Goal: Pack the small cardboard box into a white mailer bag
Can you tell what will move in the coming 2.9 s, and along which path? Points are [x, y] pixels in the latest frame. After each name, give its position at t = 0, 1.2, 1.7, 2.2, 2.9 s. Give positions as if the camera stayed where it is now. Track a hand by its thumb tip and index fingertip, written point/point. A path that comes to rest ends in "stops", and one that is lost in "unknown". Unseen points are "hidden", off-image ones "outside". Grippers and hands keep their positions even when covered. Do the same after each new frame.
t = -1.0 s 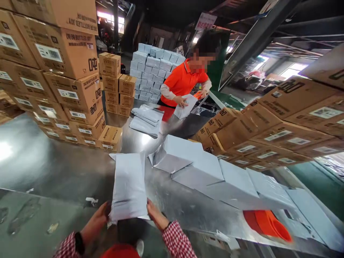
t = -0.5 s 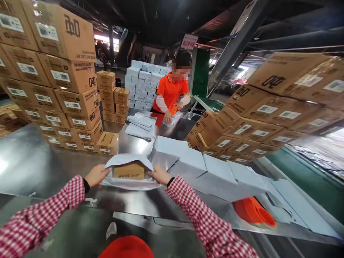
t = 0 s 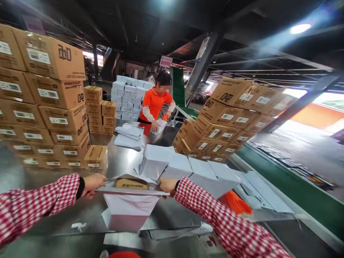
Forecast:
white mailer bag: [131, 204] [128, 198] [129, 199] [128, 200] [122, 202]
left hand: [105, 186]/[108, 186] [109, 179]/[111, 188] [106, 182]/[101, 194] [105, 185]/[107, 193] [103, 192]/[98, 188]
right hand: [156, 189]/[159, 190] [166, 205]/[146, 189] [154, 178]/[155, 187] [143, 177]/[145, 177] [100, 191]/[103, 193]

